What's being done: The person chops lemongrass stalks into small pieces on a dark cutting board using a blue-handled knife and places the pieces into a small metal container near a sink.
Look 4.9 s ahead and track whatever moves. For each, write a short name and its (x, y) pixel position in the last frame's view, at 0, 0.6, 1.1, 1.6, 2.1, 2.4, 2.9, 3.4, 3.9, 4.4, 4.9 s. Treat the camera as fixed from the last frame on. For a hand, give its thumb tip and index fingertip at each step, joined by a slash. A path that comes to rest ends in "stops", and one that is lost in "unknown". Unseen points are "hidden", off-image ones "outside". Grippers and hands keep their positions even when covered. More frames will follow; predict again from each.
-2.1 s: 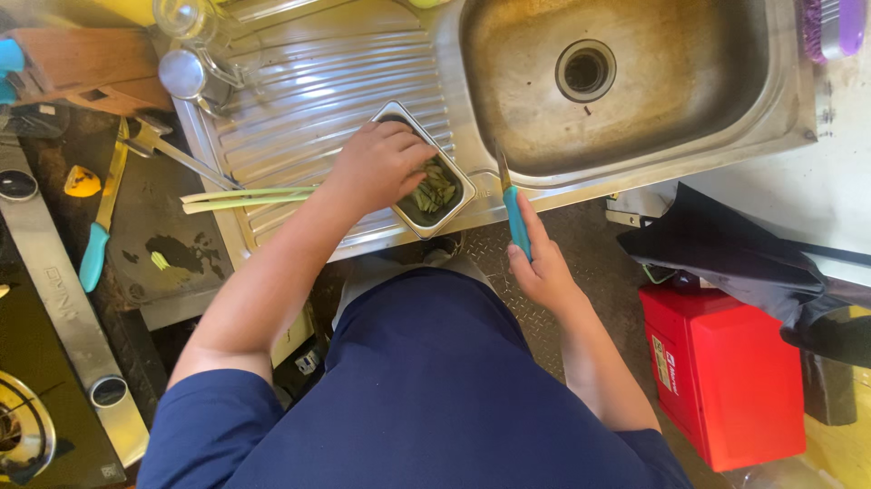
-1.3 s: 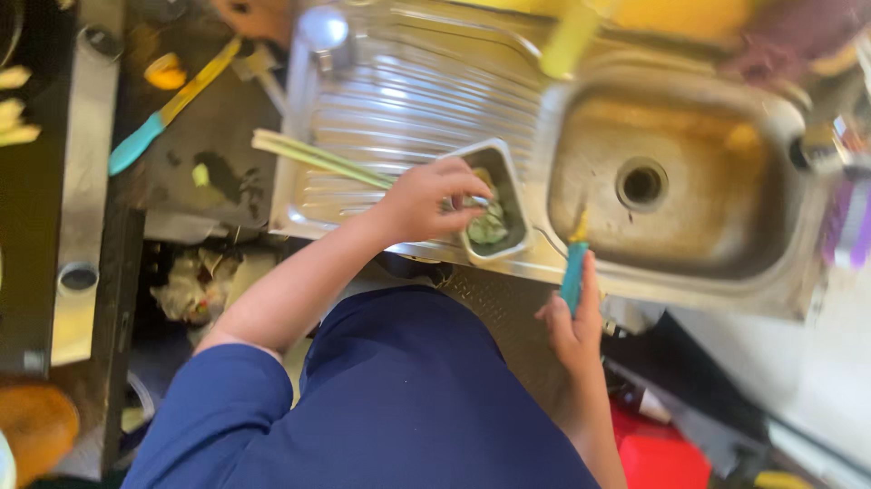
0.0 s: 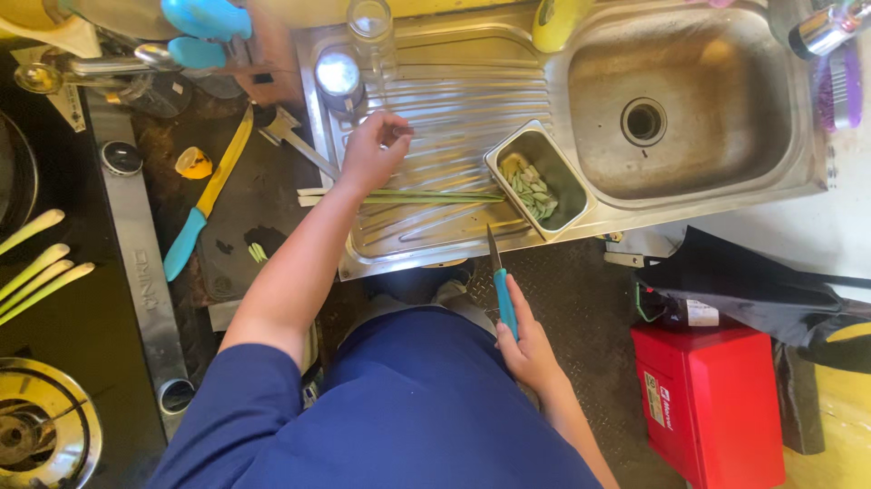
small blue-handled knife: (501, 280) (484, 254) (423, 280) (418, 272) (496, 258) (616, 226) (614, 224) (572, 216) (487, 252) (338, 293) (302, 309)
lemongrass stalk: (397, 201) (397, 201) (397, 201) (397, 201) (397, 201) (397, 201) (413, 220) (386, 238) (222, 322) (295, 336) (284, 307)
small metal tongs: (410, 128) (454, 134) stops
small clump of lemongrass slices: (257, 253) (257, 253) (266, 282) hidden hidden hidden hidden hidden hidden hidden hidden
left hand: (409, 137)/(405, 124) (393, 256)/(388, 240) (284, 279)/(257, 266) (262, 280)/(262, 270) (392, 242)/(395, 232) (549, 189)/(561, 183) (403, 227)/(397, 215) (361, 223)/(353, 223) (221, 318)/(180, 297) (311, 334)/(301, 306) (307, 319)/(298, 290)
right hand: (500, 326)/(513, 276) (507, 292)/(494, 247) (460, 310)/(432, 271) (440, 312)/(426, 268) (510, 307)/(509, 254) (621, 284)/(632, 233) (627, 276)/(644, 223) (599, 265)/(595, 208) (523, 286)/(497, 248) (380, 310)/(344, 284) (350, 333)/(298, 310)

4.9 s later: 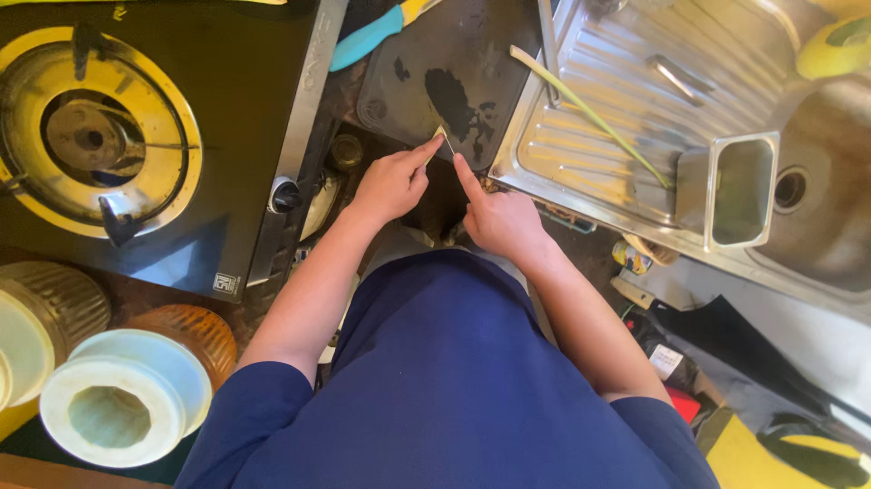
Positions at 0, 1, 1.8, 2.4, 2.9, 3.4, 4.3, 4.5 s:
small blue-handled knife: (453, 153) (448, 141) (446, 135) (435, 136) (444, 143) (442, 157) (447, 146) (439, 157)
lemongrass stalk: (434, 140) (433, 149) (423, 167) (421, 166) (427, 162) (434, 150) stops
left hand: (425, 169)/(443, 134) (428, 166)/(440, 135) (417, 184)/(430, 152) stops
right hand: (471, 207)/(460, 151) (464, 211)/(461, 151) (464, 199)/(462, 142) (457, 203)/(449, 143) (464, 203)/(458, 147) (463, 221)/(454, 165) (465, 209)/(458, 152) (455, 218)/(451, 159)

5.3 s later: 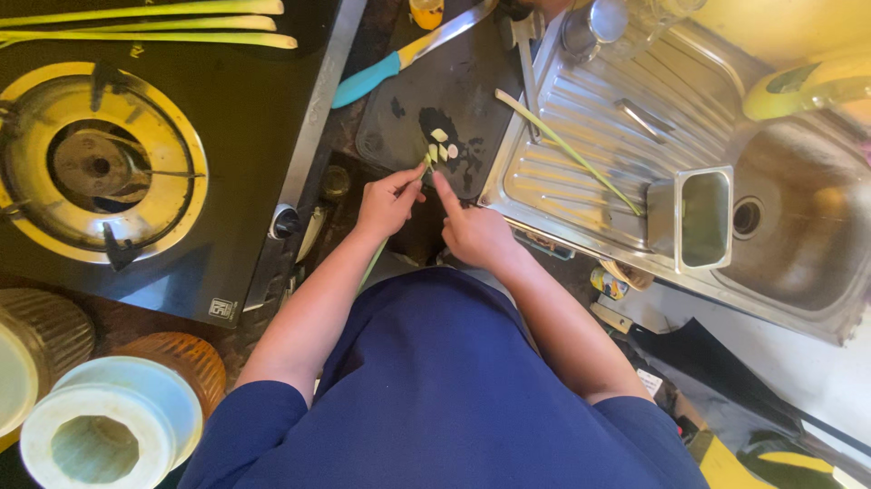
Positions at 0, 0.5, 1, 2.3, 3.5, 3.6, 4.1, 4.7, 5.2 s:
lemongrass stalk: (382, 244) (378, 255) (374, 254) (387, 255) (397, 251) (398, 252) (390, 255) (411, 190) (391, 247)
left hand: (420, 184)/(426, 166) (416, 194)/(422, 164) (410, 201)/(415, 177) (420, 198)/(425, 171) (424, 193)/(430, 167) (422, 200)/(429, 170) (421, 190)/(423, 168) stops

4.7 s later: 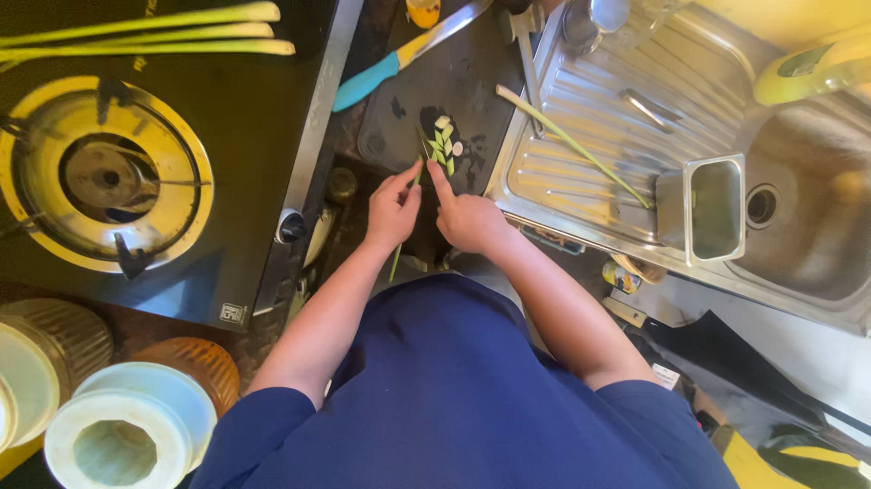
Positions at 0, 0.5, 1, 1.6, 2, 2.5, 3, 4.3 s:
small blue-handled knife: (426, 155) (429, 177) (430, 157) (426, 164) (430, 172) (430, 155) (430, 179) (423, 159)
lemongrass stalk: (412, 190) (396, 249) (418, 190) (416, 198) (413, 194) (422, 194) (418, 185) (418, 193)
left hand: (419, 190)/(421, 164) (422, 187)/(423, 173) (419, 196)/(419, 171) (421, 201)/(424, 171) (420, 193)/(421, 172) (421, 206)/(424, 182) (422, 192)/(423, 173) (415, 207)/(417, 185)
right hand: (442, 214)/(439, 159) (443, 232)/(438, 180) (446, 215)/(442, 162) (444, 225)/(441, 167) (448, 226)/(442, 176) (446, 215)/(443, 157) (445, 235)/(441, 182) (439, 218)/(434, 162)

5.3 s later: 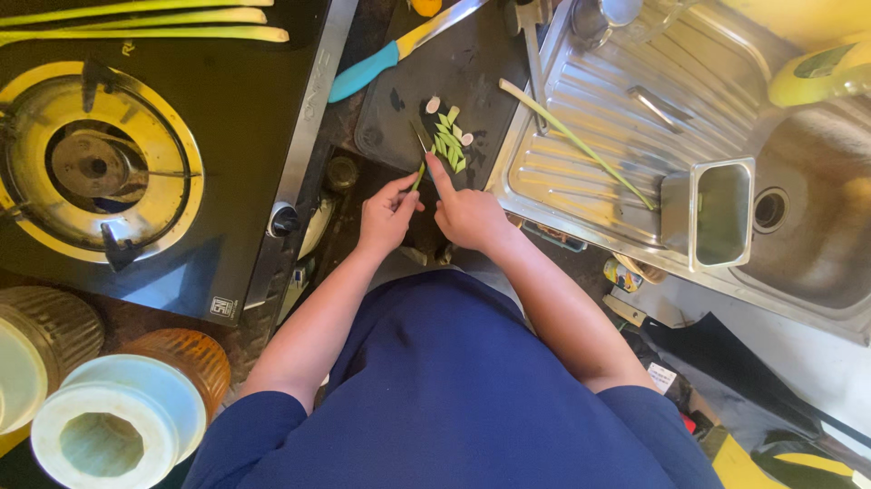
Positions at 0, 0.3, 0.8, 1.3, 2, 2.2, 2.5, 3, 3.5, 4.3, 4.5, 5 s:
small blue-handled knife: (425, 149) (427, 170) (422, 152) (422, 176) (451, 183) (477, 200) (505, 225) (517, 246) (524, 251) (599, 275) (595, 271) (575, 262)
handful of chopped lemongrass: (449, 134) (449, 134) (449, 134) (449, 134) (449, 134) (449, 134) (455, 151) (471, 138) (468, 122) (673, 243) hidden hidden
left hand: (416, 196)/(418, 176) (420, 179)/(423, 165) (419, 194)/(420, 174) (416, 178)/(418, 169) (406, 174)/(404, 168) (412, 155)/(408, 153) (453, 175)/(456, 109) (467, 144)/(465, 134) (468, 120)/(461, 116) (655, 243)/(655, 229) (661, 252)/(665, 236) (657, 245)/(674, 230)
right hand: (441, 208)/(438, 151) (440, 230)/(439, 175) (439, 211)/(434, 153) (435, 236)/(435, 180) (461, 225)/(459, 169) (479, 243)/(485, 187) (501, 263)/(515, 211) (510, 284)/(527, 234) (515, 289)/(538, 239) (589, 307)/(611, 257) (589, 302)/(607, 251) (572, 284)/(573, 240)

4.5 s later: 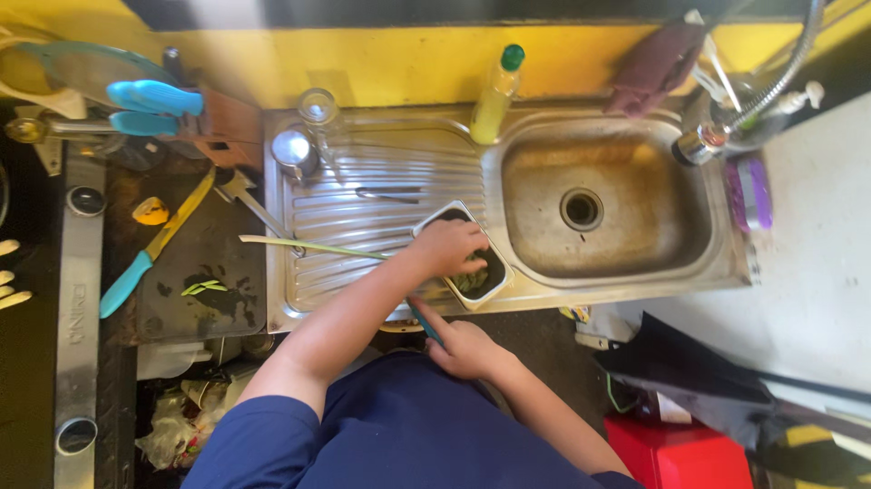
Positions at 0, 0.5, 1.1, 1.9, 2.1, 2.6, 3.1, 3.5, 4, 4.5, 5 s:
small blue-handled knife: (419, 316) (393, 319) (377, 310) (355, 307) (326, 318) (335, 315) (371, 313) (386, 309) (402, 317) (406, 312) (393, 309)
lemongrass stalk: (324, 247) (324, 247) (324, 247) (324, 247) (324, 247) (324, 247) (324, 247) (324, 247) (324, 247) (324, 247) (277, 220)
few green lemongrass slices: (204, 287) (204, 287) (209, 277) (215, 267) (220, 273) (219, 273) (194, 280) (198, 282) (428, 249) hidden hidden
left hand: (482, 265)/(480, 250) (450, 267)/(454, 249) (249, 280)/(227, 257) (227, 279)/(226, 252) (233, 281)/(238, 266) (222, 286)/(219, 271) (196, 292)/(185, 287) (202, 295)/(183, 289) (423, 262)/(419, 252) (391, 241)/(391, 217) (302, 234)/(296, 231)
right hand: (432, 347)/(419, 294) (402, 339)/(379, 302) (402, 338)/(371, 295) (378, 341)/(356, 294) (348, 347)/(323, 301) (349, 350)/(335, 298) (388, 345)/(369, 294) (408, 344)/(386, 295) (417, 344)/(397, 295) (424, 341)/(405, 293) (416, 333)/(387, 290)

